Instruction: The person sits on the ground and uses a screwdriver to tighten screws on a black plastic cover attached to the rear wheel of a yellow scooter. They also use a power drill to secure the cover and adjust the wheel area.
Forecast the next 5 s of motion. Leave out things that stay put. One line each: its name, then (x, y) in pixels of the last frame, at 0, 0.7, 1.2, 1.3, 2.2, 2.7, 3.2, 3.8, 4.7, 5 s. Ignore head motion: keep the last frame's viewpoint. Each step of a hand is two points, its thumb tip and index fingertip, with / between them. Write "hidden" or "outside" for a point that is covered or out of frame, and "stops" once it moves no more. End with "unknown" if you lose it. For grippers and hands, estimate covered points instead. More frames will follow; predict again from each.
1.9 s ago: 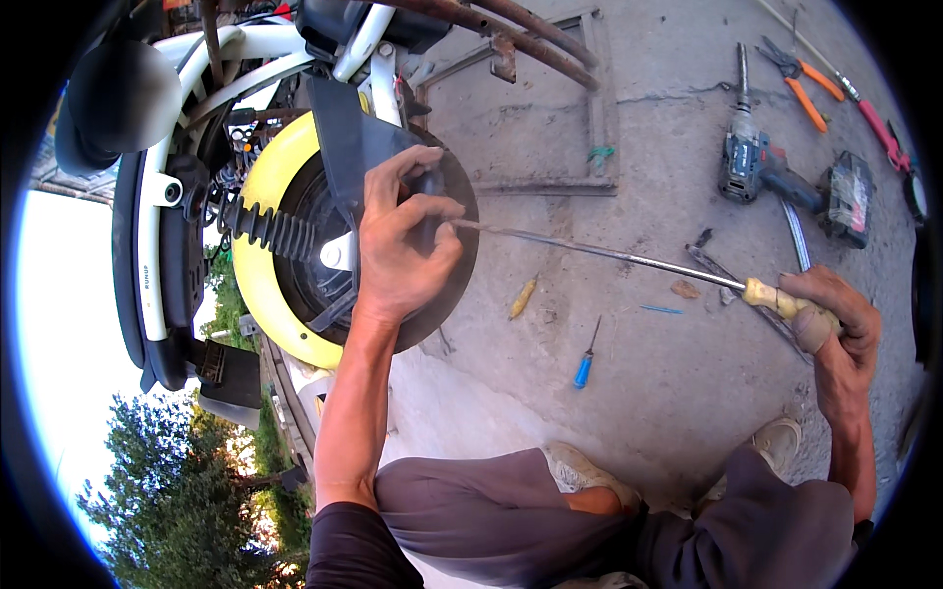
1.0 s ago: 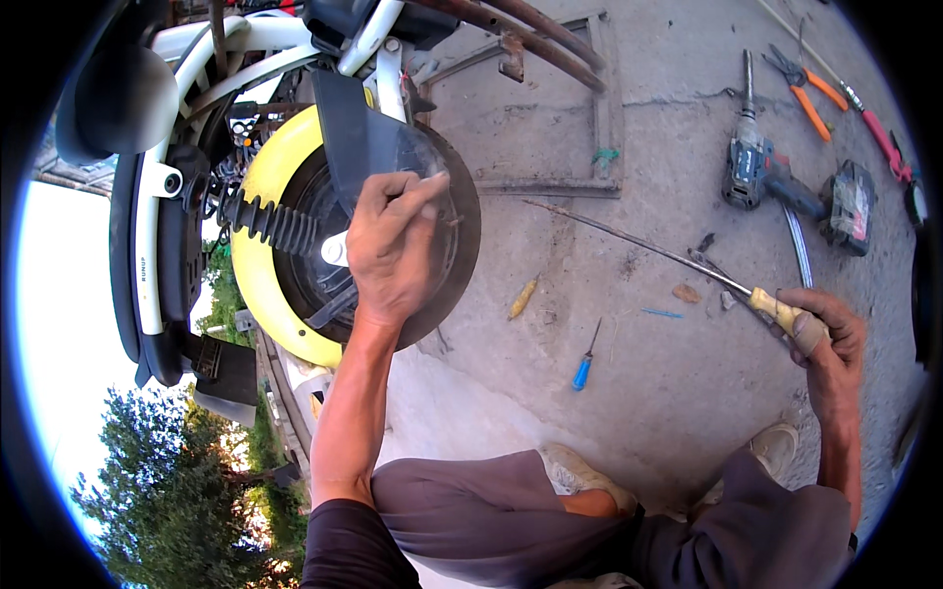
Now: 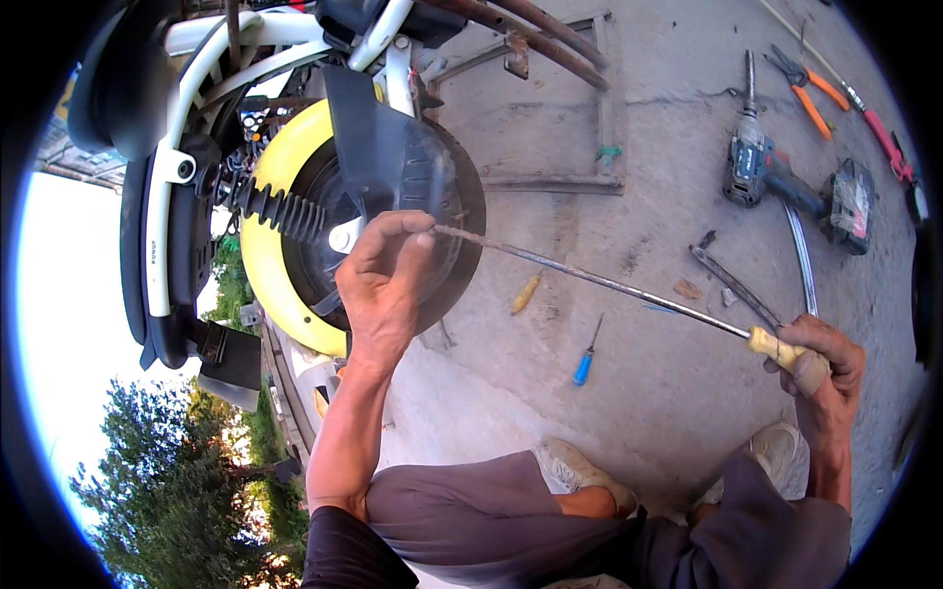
long yellow-handled screwdriver: (648, 297) (655, 318) (669, 321) (673, 309) (666, 272) (665, 284) (678, 264) (666, 262) (685, 223) (674, 244)
small screw: (438, 228) (443, 255) (486, 247) (483, 230) (451, 205) (452, 204) hidden hidden hidden hidden
left hand: (422, 239)/(424, 222) (434, 252)/(446, 242) (468, 244)/(474, 229) (470, 230)/(477, 214) (463, 211)/(457, 198) (468, 209)/(476, 191) (469, 201)/(479, 196) (472, 276)/(437, 245) (469, 222)/(427, 180) (468, 225)/(425, 182)
right hand: (798, 364)/(781, 333) (795, 384)/(786, 350) (780, 395)/(784, 362) (786, 394)/(792, 357) (780, 352)/(776, 314) (788, 367)/(782, 313) (820, 381)/(825, 281) (829, 354)/(825, 281) (876, 352)/(867, 267) (867, 339)/(837, 275)

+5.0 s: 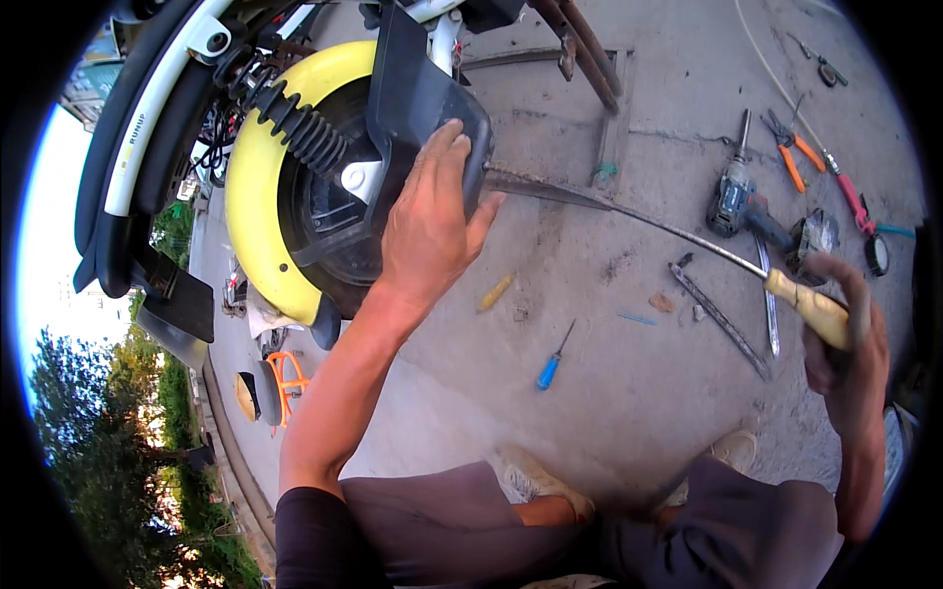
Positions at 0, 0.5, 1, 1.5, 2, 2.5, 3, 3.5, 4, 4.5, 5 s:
long yellow-handled screwdriver: (695, 240) (698, 253) (692, 249) (701, 245) (745, 259) (695, 233) (696, 231) (706, 227) (698, 241) (700, 246) (708, 243)
left hand: (488, 196)/(465, 138) (491, 195)/(468, 136) (490, 192)/(467, 135) (601, 233)/(635, 185) (667, 320)/(704, 293) (398, 319)/(381, 306) (447, 280)/(429, 271) (425, 284)/(412, 277) (390, 293)/(356, 289) (379, 297)/(347, 294) (380, 298)/(345, 291)
right hand: (853, 309)/(820, 278) (840, 347)/(826, 300) (835, 320)/(812, 299) (848, 293)/(812, 295) (835, 318)/(817, 299) (841, 289)/(817, 274) (835, 299)/(812, 280) (835, 317)/(819, 275) (831, 282)/(797, 290) (823, 333)/(817, 284) (822, 340)/(819, 290)

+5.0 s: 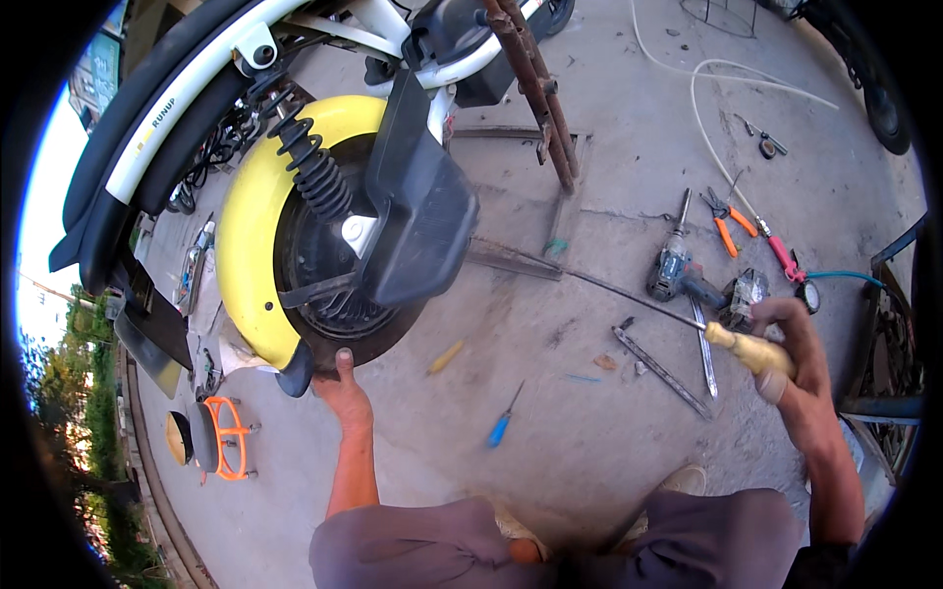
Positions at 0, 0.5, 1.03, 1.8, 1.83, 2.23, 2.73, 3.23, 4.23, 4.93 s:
long yellow-handled screwdriver: (651, 306) (663, 297) (663, 287) (694, 288) (697, 295) (635, 416) stops
left hand: (344, 351)/(306, 341) (343, 348)/(308, 339) (345, 345)/(313, 335) (358, 341)/(332, 335) (368, 341)/(344, 334) (449, 368)/(431, 353) (378, 387)/(332, 357) (371, 386)/(336, 337) (413, 302)/(443, 295) (394, 383)/(381, 363)
right hand: (754, 365)/(748, 330) (764, 360)/(766, 320) (778, 339)/(773, 303) (790, 347)/(782, 325) (784, 352)/(776, 331) (734, 374)/(731, 347) (480, 229)/(477, 155) (391, 144)/(415, 87) (455, 138)/(452, 83) (453, 259)/(438, 205)

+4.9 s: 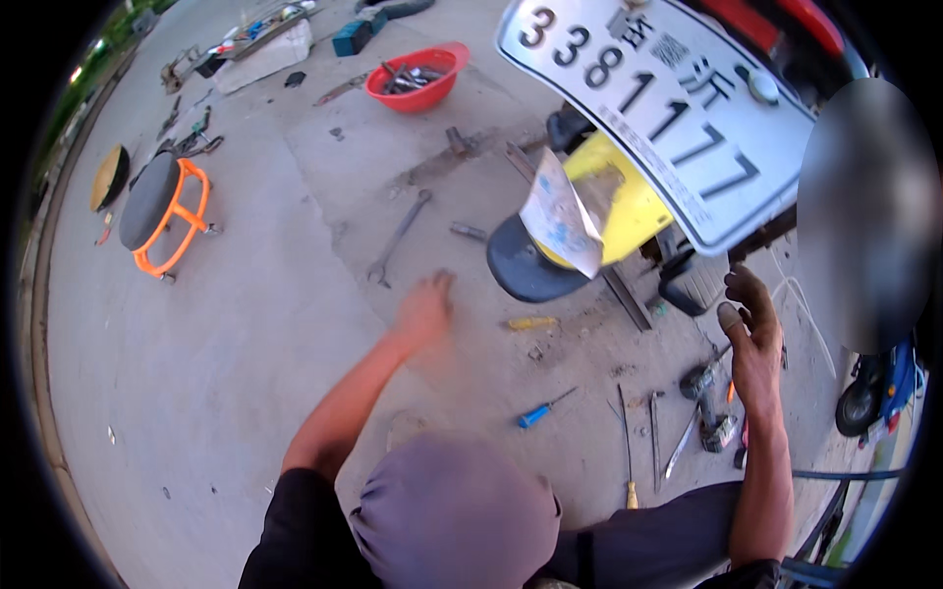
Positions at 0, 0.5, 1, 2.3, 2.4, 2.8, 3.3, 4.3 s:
small blue-handled screwdriver: (542, 409) (542, 409) (542, 409) (542, 409) (542, 409) (549, 330) (554, 383) (620, 417)
small yellow-handled screwdriver: (532, 322) (532, 322) (532, 322) (532, 322) (532, 322) (543, 318) (549, 366) (614, 414)
slim metal socket: (469, 231) (484, 232) (492, 165) hidden hidden hidden hidden hidden
left hand: (449, 306)/(449, 277) (466, 238)/(470, 227) (485, 172)/(482, 163) (514, 415)/(528, 387) (520, 424)/(538, 395) (526, 350)/(555, 328) (524, 391)/(553, 372) (584, 440)/(594, 413)
right hand: (728, 313)/(736, 272) (588, 431)/(592, 395) (520, 464)/(538, 439) (736, 455)/(749, 457) (717, 502)/(729, 501) (685, 560)/(694, 558) (693, 552)/(700, 543) outside

